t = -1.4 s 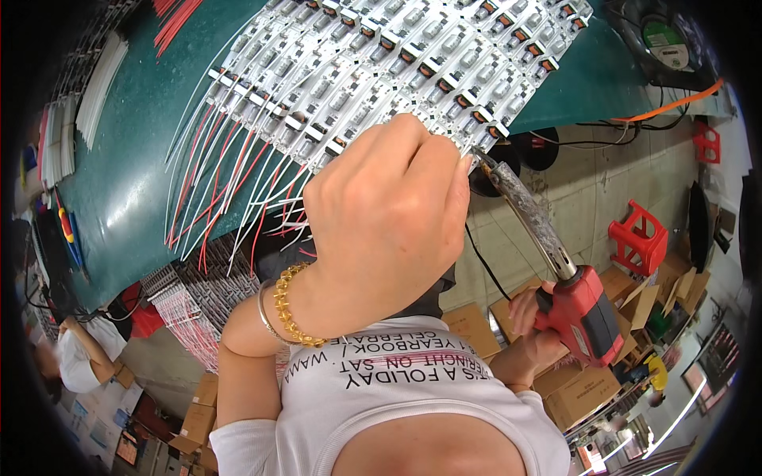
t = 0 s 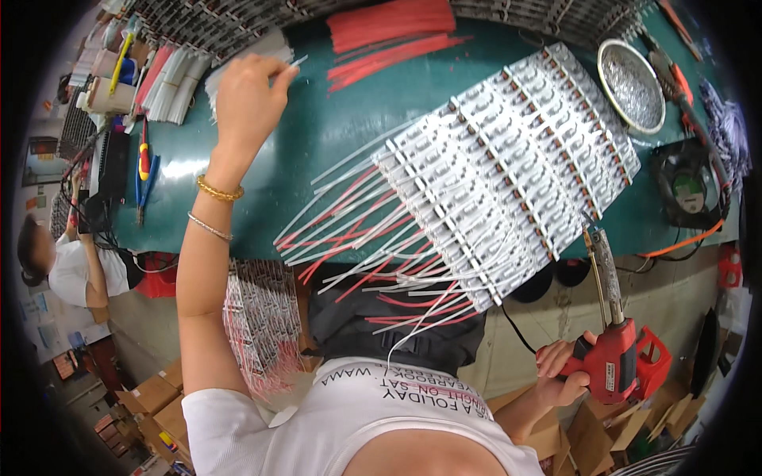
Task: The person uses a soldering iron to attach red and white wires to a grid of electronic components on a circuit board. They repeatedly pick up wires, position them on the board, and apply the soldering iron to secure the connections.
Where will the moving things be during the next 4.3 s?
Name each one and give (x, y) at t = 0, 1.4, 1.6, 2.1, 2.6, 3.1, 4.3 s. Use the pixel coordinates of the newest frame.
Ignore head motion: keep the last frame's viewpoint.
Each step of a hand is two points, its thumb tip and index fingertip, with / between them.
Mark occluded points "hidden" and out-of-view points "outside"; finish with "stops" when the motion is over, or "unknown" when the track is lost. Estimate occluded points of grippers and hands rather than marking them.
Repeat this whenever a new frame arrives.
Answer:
red soldering gun: (612, 331) (592, 245) (578, 239) (574, 233) (592, 241) (586, 251) (589, 260)
bunch of red wires: hidden (371, 156) (373, 158) (375, 156) (375, 120) (404, 149) (399, 147)
white wire: (295, 63) (269, 91) stops
left hand: (292, 67)/(285, 67) (386, 152)/(377, 154) (387, 154)/(378, 158) (389, 151)/(377, 155) (362, 123)/(360, 123) (421, 148)/(407, 146) (420, 145)/(415, 139)
right hand: (585, 386)/(590, 326) (586, 327)/(573, 258) (571, 310)/(563, 261) (558, 303)/(556, 263) (573, 319)/(569, 263) (575, 325)/(565, 271) (570, 335)/(561, 271)

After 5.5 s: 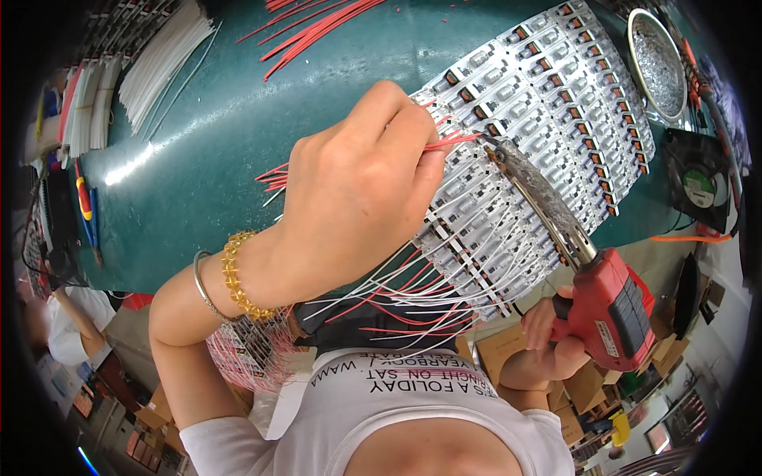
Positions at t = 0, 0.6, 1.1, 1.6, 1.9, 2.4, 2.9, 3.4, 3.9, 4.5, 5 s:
red soldering gun: (593, 269) (605, 285) (584, 276) (600, 279) (608, 291) (590, 281) (609, 288) (598, 298) (601, 304) (602, 312) (582, 310)
bunch of red wires: (429, 146) (438, 152) (452, 157) (448, 157) (440, 168) (475, 176) (473, 175) (477, 190) (485, 189) (480, 206) (498, 221)
left hand: (421, 145)/(413, 145) (435, 151)/(434, 149) (437, 153)/(434, 158) (444, 163)/(428, 158) (439, 164)/(438, 162) (450, 170)/(452, 172) (450, 169)/(451, 171) (466, 185)/(466, 183) (467, 186)/(467, 182) (467, 203)/(468, 201) (474, 209)/(480, 211)
right hand: (576, 355)/(569, 276) (583, 372)/(570, 285) (566, 358)/(558, 287) (579, 363)/(571, 282) (585, 372)/(572, 289) (583, 363)/(568, 294) (587, 369)/(573, 290) (577, 374)/(566, 306) (586, 375)/(576, 305) (580, 381)/(572, 305) (558, 379)/(558, 315)

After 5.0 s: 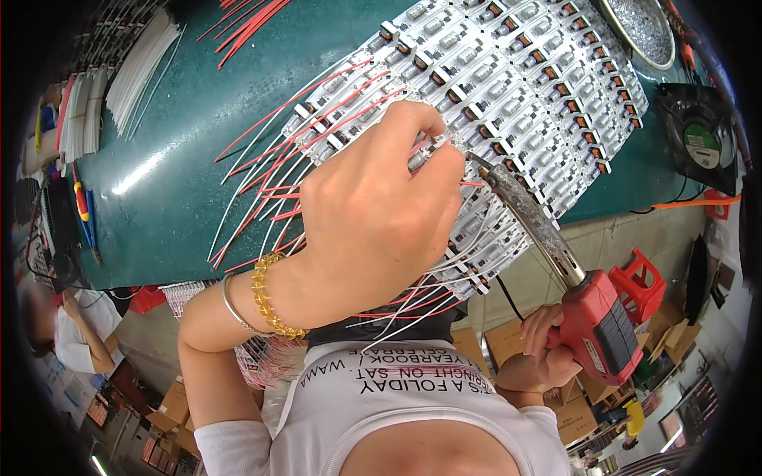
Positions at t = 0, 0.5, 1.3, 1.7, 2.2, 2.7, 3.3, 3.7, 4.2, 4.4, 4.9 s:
red soldering gun: (581, 288) (596, 290) (593, 305) (593, 308) (603, 289) (604, 281) (608, 283) (617, 319) (586, 302) (587, 308) (603, 310)
bunch of red wires: hidden hidden hidden hidden hidden outside (386, 28) (473, 214) (471, 206) stops
left hand: (437, 173)/(441, 172) (439, 171)/(442, 168) (451, 179)/(456, 183) (449, 181)/(452, 188) (387, 139)/(396, 119) outside (344, 34)/(333, 36) (453, 229)/(443, 243) unknown
right hand: (555, 369)/(554, 296) (574, 368)/(566, 283) (570, 381)/(566, 301) (564, 382)/(561, 308) (580, 366)/(574, 288) (583, 350)/(575, 285) (586, 354)/(576, 285) (584, 396)/(585, 308) (574, 377)/(561, 313) (567, 381)/(566, 311) (575, 383)/(572, 304)

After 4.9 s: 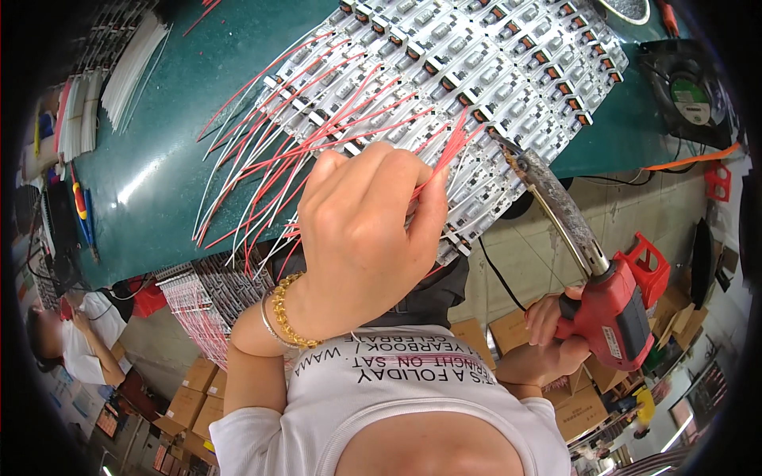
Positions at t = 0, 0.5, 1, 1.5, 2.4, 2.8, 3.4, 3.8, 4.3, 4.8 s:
red soldering gun: (604, 278) (614, 300) (581, 293) (600, 297) (592, 300) (601, 311) (582, 305) (588, 304) (605, 312) (586, 313)
bunch of red wires: (445, 159) (458, 173) (451, 176) (458, 179) (463, 190) (475, 213) (472, 208) (471, 208) (486, 241) (483, 237)
left hand: (428, 175)/(413, 196) (439, 186)/(431, 204) (437, 188)/(428, 203) (438, 187)/(433, 199) (445, 197)/(444, 205) (453, 225)/(451, 230) (451, 219)/(449, 226) (453, 219)/(450, 227) (456, 251)/(453, 255) (464, 246)/(460, 257)
right hand: (578, 360)/(570, 275) (588, 379)/(586, 295) (558, 369)/(560, 297) (581, 376)/(575, 290) (569, 372)/(567, 293) (581, 380)/(579, 302) (560, 373)/(560, 310) (564, 373)/(566, 300) (579, 383)/(574, 304) (560, 378)/(561, 310)

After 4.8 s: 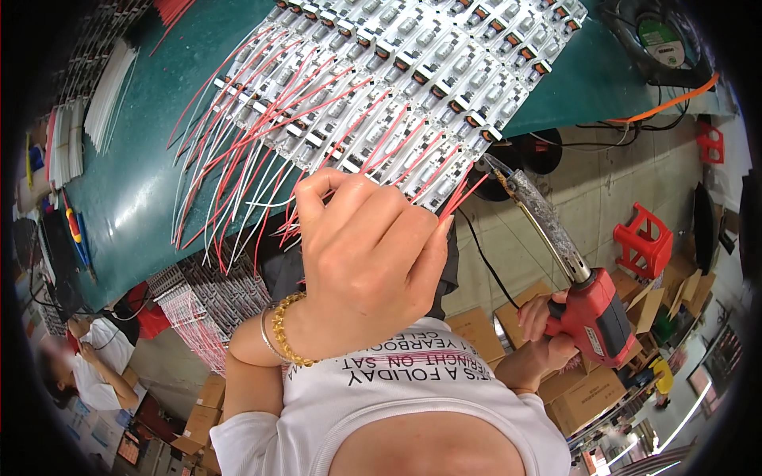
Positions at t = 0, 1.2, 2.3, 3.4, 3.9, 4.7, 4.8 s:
red soldering gun: (583, 286) (601, 277) (613, 169) (497, 67) (483, 68) (515, 85) (553, 88)
white circuit board panel: (399, 62) (399, 62) (329, 81) stops
bunch of red wires: (450, 208) (439, 233) (268, 103) (267, 19) stops
left hand: (432, 222)/(426, 232) (409, 252)/(398, 256) (236, 125)/(235, 98) (266, 34)/(247, 44) stops
right hand: (561, 358)/(556, 285) (577, 344)/(570, 266) (574, 288)/(576, 167) (504, 182)/(493, 135) (472, 194)/(487, 115) (515, 215)/(523, 136) (555, 226)/(554, 131)

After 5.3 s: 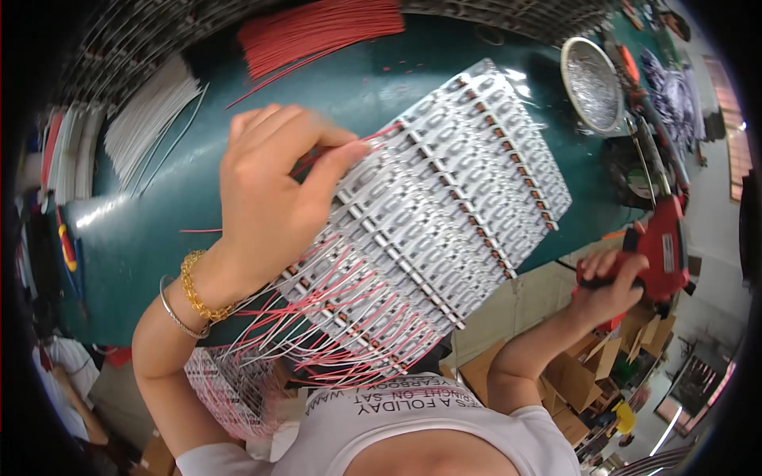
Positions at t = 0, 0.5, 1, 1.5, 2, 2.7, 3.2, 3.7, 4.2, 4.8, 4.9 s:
red soldering gun: (657, 224) (550, 245) (532, 255) (545, 251) (541, 263) (535, 264) (536, 266) (542, 278) (534, 279) (552, 269) (553, 272)
bunch of red wires: (327, 152) (346, 183) (349, 182) (347, 179) (379, 187) (377, 188) (373, 190) (408, 191) (401, 192) hidden hidden
left hand: (348, 148)/(340, 151) (362, 177)/(349, 182) (366, 177)/(350, 179) (369, 174)/(356, 174) (385, 182)/(376, 187) (378, 182)/(371, 189) (380, 181)/(370, 189) (399, 193)/(393, 192) (398, 190)/(393, 192) (358, 34)/(355, 17) (353, 25)/(348, 13)
right hand: (644, 258)/(633, 226) (558, 337)/(523, 266) (530, 332)/(515, 281) (540, 332)/(522, 267) (540, 342)/(515, 282) (532, 342)/(510, 286) (534, 345)/(512, 283) (547, 350)/(518, 288) (528, 349)/(516, 296) (550, 340)/(527, 280) (549, 340)/(528, 282)

